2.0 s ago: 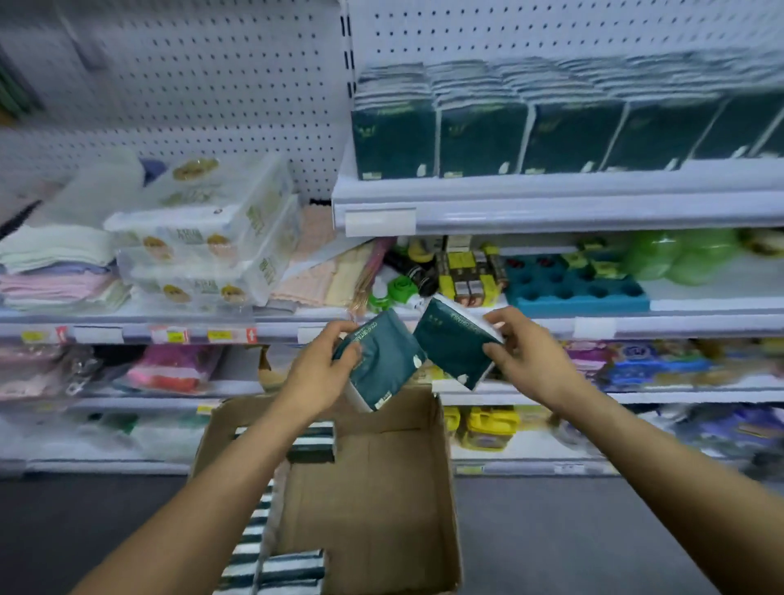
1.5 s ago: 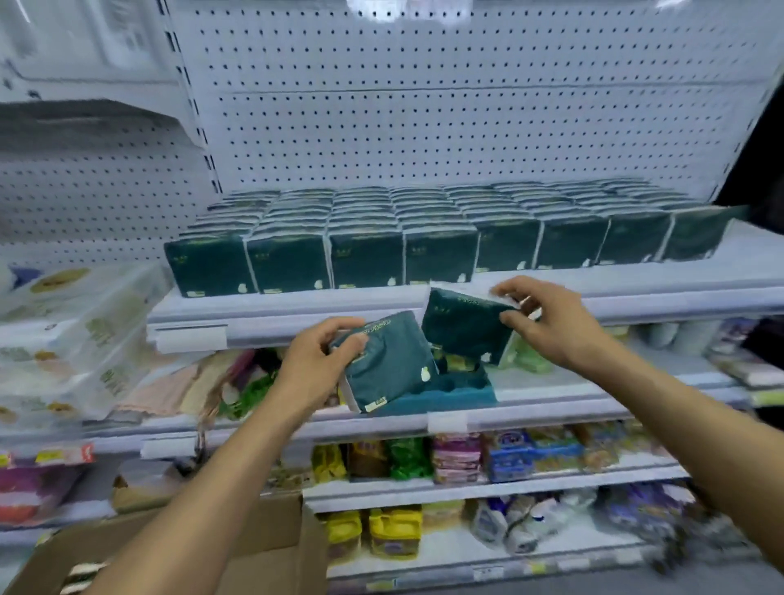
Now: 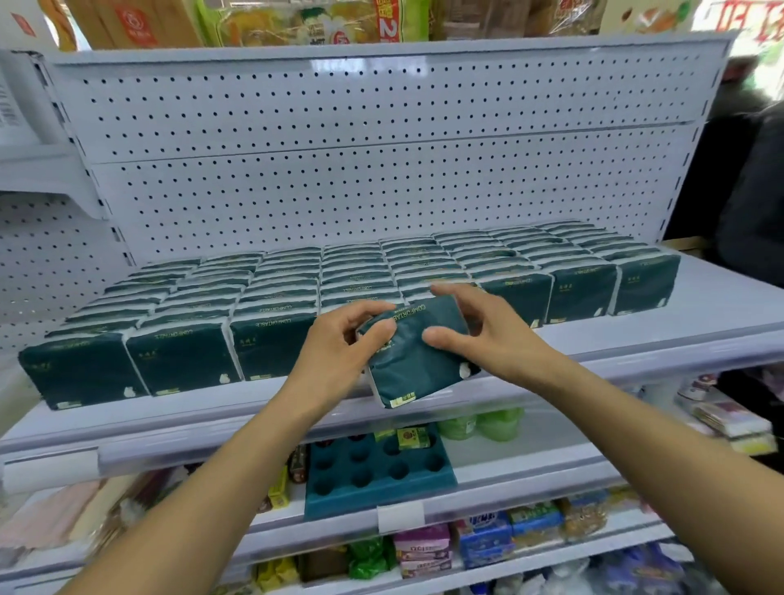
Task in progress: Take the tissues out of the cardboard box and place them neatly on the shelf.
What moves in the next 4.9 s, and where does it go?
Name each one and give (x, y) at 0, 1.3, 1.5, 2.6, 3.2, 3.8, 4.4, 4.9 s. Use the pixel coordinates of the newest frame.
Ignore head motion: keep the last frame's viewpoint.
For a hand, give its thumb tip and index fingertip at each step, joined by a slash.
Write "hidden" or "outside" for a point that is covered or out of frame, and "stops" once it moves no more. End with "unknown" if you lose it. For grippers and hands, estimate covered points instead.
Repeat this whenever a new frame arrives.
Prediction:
dark green tissue pack: (416, 352) (524, 311) (523, 311) hidden hidden hidden hidden (513, 308)
left hand: (391, 320)/(400, 308) (462, 334)/(455, 271) (463, 332)/(457, 271) outside outside outside outside outside
right hand: (426, 333)/(424, 295) (540, 306)/(546, 279) (540, 305)/(545, 280) outside/(235, 543) outside outside outside (339, 582)/(333, 585)

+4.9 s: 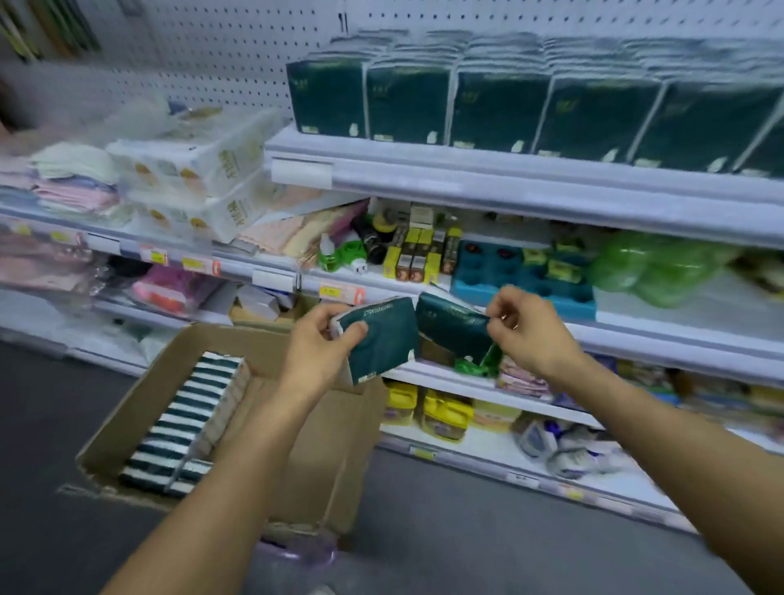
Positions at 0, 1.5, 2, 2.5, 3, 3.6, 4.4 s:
dark green tissue pack: (377, 339) outside outside outside outside outside outside
dark green tissue pack: (457, 325) outside outside outside stops
left hand: (361, 326)/(356, 318) outside outside outside outside outside (595, 292)/(581, 219)
right hand: (493, 323)/(491, 321) outside outside outside outside outside (700, 252)/(686, 197)

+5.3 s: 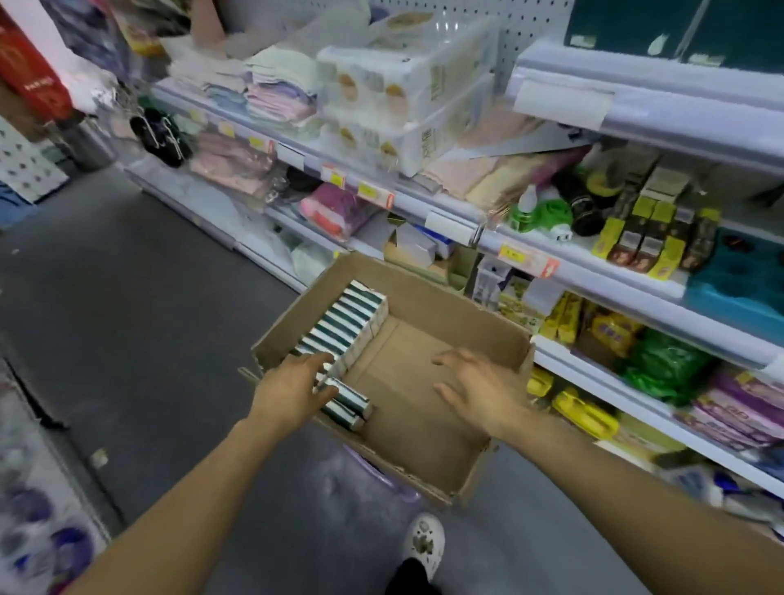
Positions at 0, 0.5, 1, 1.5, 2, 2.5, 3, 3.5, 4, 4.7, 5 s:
dark green tissue pack: (342, 415) (342, 415) (336, 408) (341, 405) (339, 309) (401, 182) (484, 80) (513, 49) (651, 31) outside (783, 25)
dark green tissue pack: (350, 399) (350, 399) (351, 397) (382, 388) (414, 338) (537, 167) outside outside outside (633, 1) outside
left hand: (338, 386)/(333, 356) (326, 387)/(332, 379) (331, 394)/(334, 387) (329, 395)/(332, 389) (339, 280)/(337, 286) (393, 148)/(395, 147) (474, 33)/(472, 37) outside outside (613, 20)/outside (614, 17)/outside
right hand: (434, 376)/(430, 350) (369, 385)/(371, 381) (359, 404)/(360, 392) (397, 398)/(398, 393) (454, 342)/(448, 335) (601, 192)/(595, 180) outside outside (675, 12)/outside outside outside

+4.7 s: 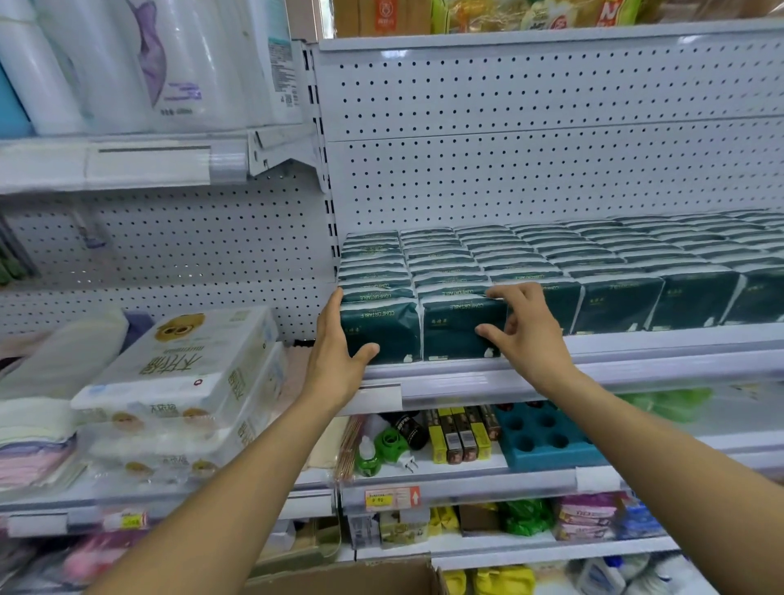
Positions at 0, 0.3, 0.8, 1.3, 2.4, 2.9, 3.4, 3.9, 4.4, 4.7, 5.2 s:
dark green tissue pack: hidden hidden hidden hidden outside outside outside outside outside outside (494, 592)
dark green tissue pack: hidden hidden hidden hidden outside outside outside outside outside outside (543, 491)
left hand: (373, 342)/(337, 286) (372, 339)/(339, 287) (351, 446)/(315, 367) outside outside outside outside outside outside outside (488, 511)/(482, 459)
right hand: (480, 324)/(486, 292) (475, 321)/(486, 294) (407, 437)/(421, 372) outside outside outside outside outside outside outside (574, 483)/(561, 446)

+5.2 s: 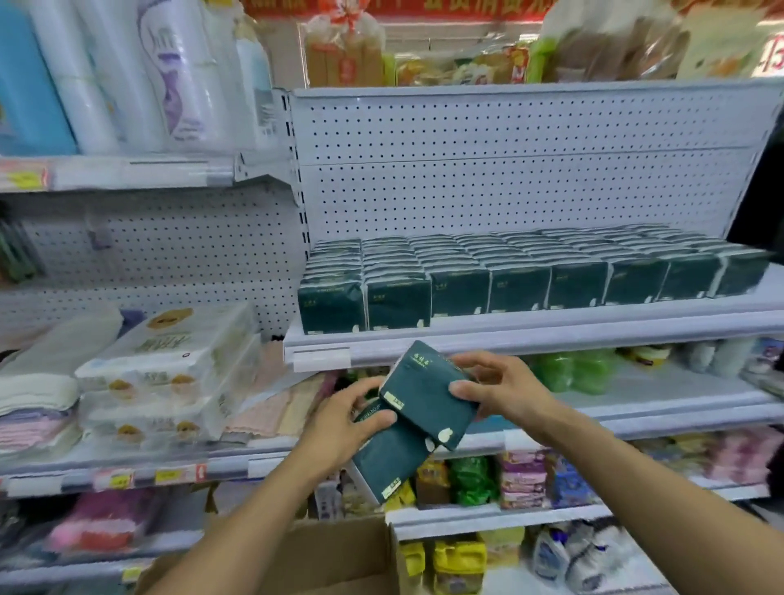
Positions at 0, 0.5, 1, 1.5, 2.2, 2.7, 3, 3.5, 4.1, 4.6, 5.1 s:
dark green tissue pack: (390, 451) (442, 385) (433, 356) (446, 343) (544, 286) (527, 294) stops
dark green tissue pack: (431, 394) (494, 289) (462, 298) stops
left hand: (397, 414)/(396, 381) (435, 360)/(417, 345) (427, 333)/(418, 325) (441, 327)/(437, 312) (473, 305)/(466, 257) (456, 307)/(455, 268) (459, 302)/(457, 264) (446, 387)/(434, 346) outside/(170, 573) outside outside
right hand: (453, 387)/(449, 368) (500, 284)/(492, 266) (470, 288)/(463, 275) (460, 316)/(451, 297) (559, 295)/(566, 287) (541, 296)/(558, 291) (542, 295)/(557, 288) (504, 354)/(501, 321) (287, 575)/(285, 558) outside outside

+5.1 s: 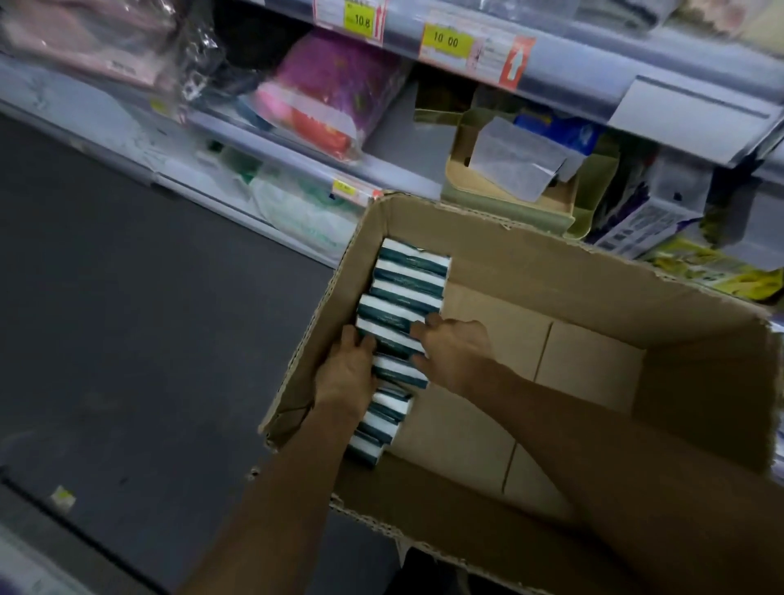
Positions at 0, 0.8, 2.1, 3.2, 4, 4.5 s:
dark green tissue pack: (397, 371) (509, 362) hidden hidden hidden hidden
dark green tissue pack: (392, 341) (673, 341) hidden hidden hidden hidden
left hand: (373, 370)/(372, 343) (496, 329)/(480, 297) unknown
right hand: (415, 343)/(415, 323) outside/(750, 296) unknown

